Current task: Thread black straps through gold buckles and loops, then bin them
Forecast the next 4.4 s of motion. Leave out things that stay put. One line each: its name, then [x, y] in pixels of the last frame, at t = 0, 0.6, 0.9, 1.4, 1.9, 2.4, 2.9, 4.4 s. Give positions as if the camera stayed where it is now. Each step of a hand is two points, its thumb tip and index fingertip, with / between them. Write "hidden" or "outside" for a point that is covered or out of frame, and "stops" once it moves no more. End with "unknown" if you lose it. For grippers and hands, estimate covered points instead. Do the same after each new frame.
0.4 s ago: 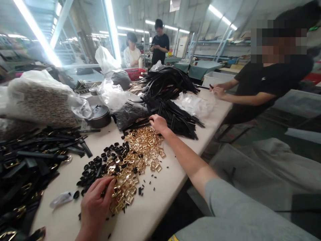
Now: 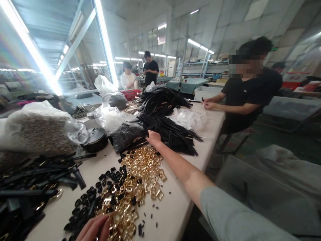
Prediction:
black strap: [143, 142] [107, 209] [103, 217] [108, 207] [119, 179] [114, 217] [114, 205] [109, 214]
gold buckle: hidden hidden [98, 212] [92, 222] [91, 223] [90, 223] [96, 220] [98, 219]
right hand: [147, 138]/[148, 133] [110, 213]/[120, 207] [107, 211]/[112, 206] [108, 211]/[106, 204] [109, 186]/[104, 195] [111, 221]/[122, 223] [108, 215]/[106, 211] [103, 221]/[105, 215]

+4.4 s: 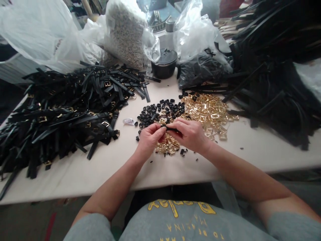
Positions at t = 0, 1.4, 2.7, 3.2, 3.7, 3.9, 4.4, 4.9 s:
black strap: [172, 129] [178, 126] [175, 130] [180, 124] [176, 125] stops
gold buckle: [164, 127] [169, 121] [167, 129] [168, 120] stops
left hand: [167, 128]/[164, 133] [167, 124]/[159, 125] [171, 129]/[164, 128] [163, 146]/[160, 141] [161, 147]/[159, 149] [158, 144]/[156, 146] [162, 148]/[161, 147] [164, 145]/[163, 146]
right hand: [168, 130]/[168, 128] [174, 124]/[174, 125] [167, 131]/[169, 129] [176, 124]/[177, 126] [172, 126]/[173, 128] [173, 124]/[175, 126] stops

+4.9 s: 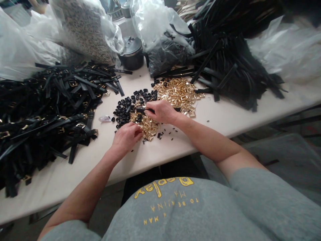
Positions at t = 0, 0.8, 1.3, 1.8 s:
black strap: [149, 111] [149, 108] [153, 100] [150, 105]
gold buckle: [139, 109] [138, 106] [142, 98] [140, 102]
left hand: [141, 133]/[140, 134] [135, 102]/[132, 102] [138, 101]/[135, 100] [138, 99]/[137, 97]
right hand: [146, 111]/[148, 113] [146, 110]/[145, 111] [150, 102]/[149, 104] [146, 107]/[145, 109]

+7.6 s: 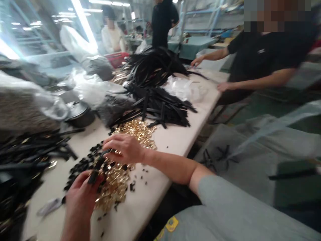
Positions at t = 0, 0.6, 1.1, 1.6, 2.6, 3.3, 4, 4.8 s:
black strap: [97, 168] [96, 166] [83, 150] [73, 180] [88, 164] [87, 166] hidden hidden
gold buckle: [104, 158] [94, 164] [99, 163] [97, 172] [103, 162] [102, 165] hidden hidden
right hand: [100, 162]/[103, 158] [94, 174]/[97, 167] [94, 171]/[100, 165] [97, 176]/[102, 176] [101, 165]/[107, 165] [100, 167]/[106, 167] [107, 170]/[110, 170] unknown

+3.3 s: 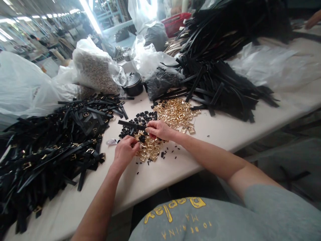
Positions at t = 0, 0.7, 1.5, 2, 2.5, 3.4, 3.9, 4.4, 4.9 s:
black strap: [136, 126] hidden hidden hidden [133, 131] [132, 130] [131, 132] [132, 130] [133, 134]

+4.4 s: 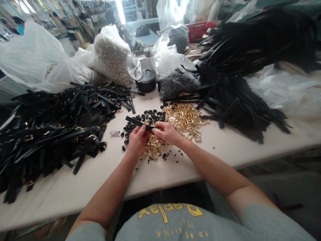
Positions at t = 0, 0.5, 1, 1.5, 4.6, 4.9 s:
black strap: [140, 125] [140, 129] [140, 128] [139, 126] hidden [144, 131]
left hand: [146, 125]/[144, 127] [152, 130]/[150, 127] [152, 130]/[151, 127] [142, 122]/[143, 124] unknown
right hand: [153, 130]/[155, 134] [154, 131]/[157, 134] [154, 131]/[156, 134] [155, 124]/[150, 127] unknown

